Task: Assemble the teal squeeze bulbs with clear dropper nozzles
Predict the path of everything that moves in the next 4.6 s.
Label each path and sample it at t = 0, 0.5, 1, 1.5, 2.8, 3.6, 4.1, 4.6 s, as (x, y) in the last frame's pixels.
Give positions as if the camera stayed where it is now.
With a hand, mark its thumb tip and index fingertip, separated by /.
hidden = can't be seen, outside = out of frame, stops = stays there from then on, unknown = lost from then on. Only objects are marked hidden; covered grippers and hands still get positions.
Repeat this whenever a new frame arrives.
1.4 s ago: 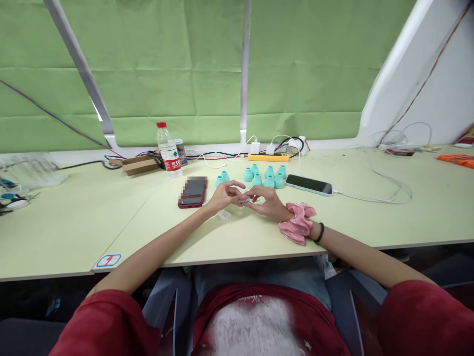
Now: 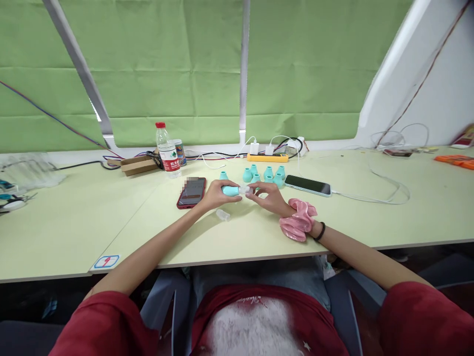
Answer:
teal squeeze bulb: (230, 191) (234, 197) (237, 201) (239, 203) (227, 189) (226, 193) (229, 193) (230, 192)
clear dropper nozzle: (244, 190) (246, 198) (247, 197) (249, 199) (238, 190) (239, 191) stops
left hand: (241, 198)/(239, 189) (241, 203)/(242, 197) (244, 203)/(243, 196) (247, 205)/(244, 197) (238, 195)/(237, 184) (239, 198)/(239, 187) (241, 200)/(241, 191) (244, 198)/(243, 188)
right hand: (248, 196)/(246, 190) (248, 200)/(246, 200) (249, 199)/(248, 204) (251, 200)/(253, 206) (244, 204)/(241, 198) (250, 195)/(248, 189) (252, 198)/(248, 192) (252, 193)/(249, 187)

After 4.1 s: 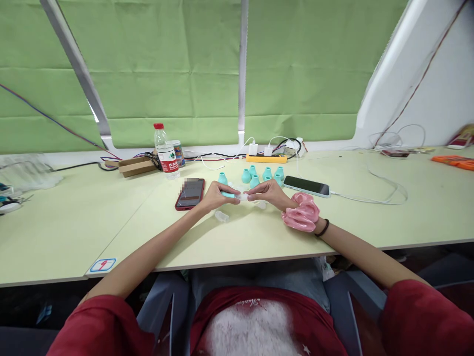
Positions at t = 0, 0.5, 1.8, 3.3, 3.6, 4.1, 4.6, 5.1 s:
teal squeeze bulb: (227, 195) (228, 193) (284, 191) stops
clear dropper nozzle: (240, 196) (241, 193) (284, 179) stops
left hand: (240, 202)/(240, 193) (242, 199)/(241, 189) (227, 214)/(234, 209) (226, 196)/(229, 194) (227, 201)/(231, 195) (225, 198)/(233, 194) (223, 198)/(222, 200) (224, 198)/(228, 198)
right hand: (250, 200)/(246, 194) (251, 194)/(247, 188) (282, 167)/(282, 168) (247, 207)/(246, 203) stops

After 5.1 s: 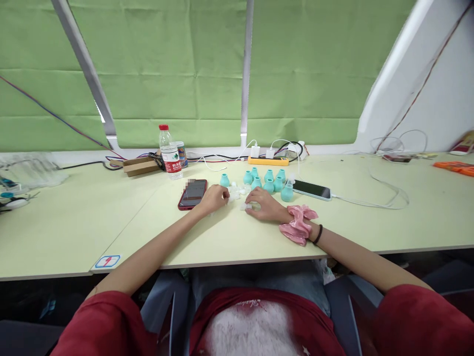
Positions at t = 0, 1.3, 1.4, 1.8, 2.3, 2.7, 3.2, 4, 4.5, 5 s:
left hand: (227, 199)/(230, 199) (240, 203)/(246, 199) (240, 203)/(245, 197) (241, 204)/(246, 197) (241, 204)/(244, 203) (238, 203)/(243, 204) (237, 204)/(245, 201) (236, 205)/(243, 199) (240, 200)/(241, 197) (243, 206)/(238, 199)
right hand: (247, 210)/(246, 206) (245, 209)/(244, 208) (245, 210)/(244, 209) (245, 209)/(244, 208) (245, 212)/(243, 208) (245, 209)/(244, 208) (245, 209)/(242, 207) (245, 209)/(244, 208) (244, 208)/(243, 205) (247, 204)/(246, 191)

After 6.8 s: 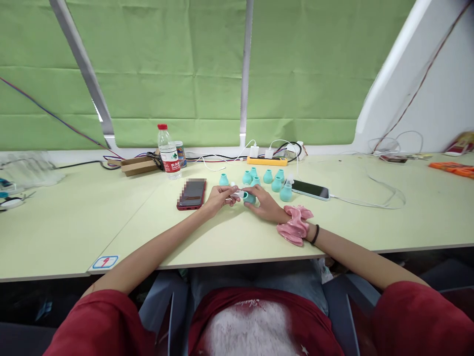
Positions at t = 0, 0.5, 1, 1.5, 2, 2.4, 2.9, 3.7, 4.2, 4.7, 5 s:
teal squeeze bulb: (250, 198) (255, 200) (256, 207) (259, 205) (259, 205) (262, 192) (259, 197) (261, 195) (262, 195) (259, 199) (259, 201)
clear dropper nozzle: (237, 196) (243, 198) (245, 206) (249, 206) (250, 205) (250, 188) (248, 193) (250, 190) (250, 190) (249, 196) (249, 200)
left hand: (238, 189)/(242, 193) (245, 198)/(245, 198) (249, 209)/(246, 208) (248, 211)/(252, 209) (247, 210)/(252, 207) (233, 189)/(234, 186) (233, 202)/(241, 193) (247, 207)/(251, 200) (252, 208)/(255, 206) (240, 195)/(243, 192) (242, 201)/(244, 197)
right hand: (247, 203)/(242, 190) (251, 202)/(247, 195) (254, 208)/(250, 207) (256, 210)/(251, 209) (253, 210)/(250, 209) (251, 195)/(255, 195) (249, 200)/(251, 197) (250, 195)/(255, 196) (252, 195)/(255, 196) (251, 200)/(253, 200) (251, 204)/(253, 204)

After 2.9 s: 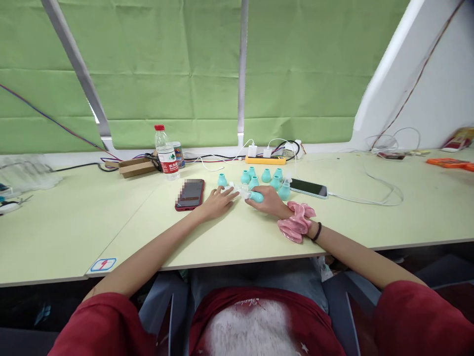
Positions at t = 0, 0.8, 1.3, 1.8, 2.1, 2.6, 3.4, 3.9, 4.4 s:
teal squeeze bulb: (257, 197) (259, 194) (260, 194) (257, 198) (257, 200) (258, 201) (243, 192) (214, 188) (219, 188)
clear dropper nozzle: (246, 193) (248, 190) (248, 189) (247, 195) (247, 199) (248, 200) (234, 182) (213, 179) hidden
clear nozzle cap: hidden hidden hidden (240, 194) (241, 199) (243, 200) (228, 176) hidden hidden
left hand: (232, 202)/(239, 193) (246, 207)/(249, 200) (250, 208)/(254, 205) (238, 195)/(241, 191) (240, 201)/(243, 197) (242, 203)/(245, 198) (229, 176)/(231, 178) (214, 175)/(214, 171) (216, 185)/(214, 177)
right hand: (247, 199)/(249, 197) (249, 195)/(253, 196) (250, 195)/(253, 196) (250, 200)/(252, 200) (249, 203)/(251, 204) (250, 206)/(254, 206) (244, 203)/(241, 191) (247, 200)/(246, 197) (248, 200)/(247, 198)

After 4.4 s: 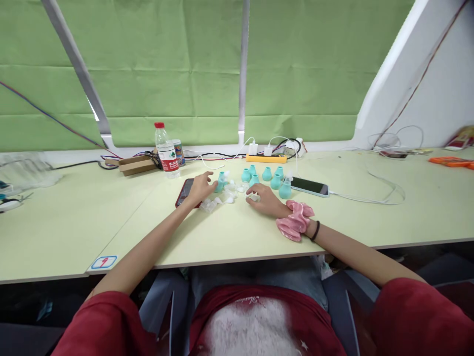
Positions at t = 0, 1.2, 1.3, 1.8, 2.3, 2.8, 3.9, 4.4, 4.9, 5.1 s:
clear dropper nozzle: hidden hidden hidden hidden hidden hidden (235, 194) (241, 207) stops
left hand: (217, 183)/(214, 175) (221, 191)/(213, 195) (221, 191)/(213, 194) (219, 191)/(210, 192) (237, 198)/(239, 190) (235, 198)/(240, 195) (238, 197)/(241, 188) (244, 213)/(249, 207) (244, 208)/(245, 206) (246, 208)/(247, 205)

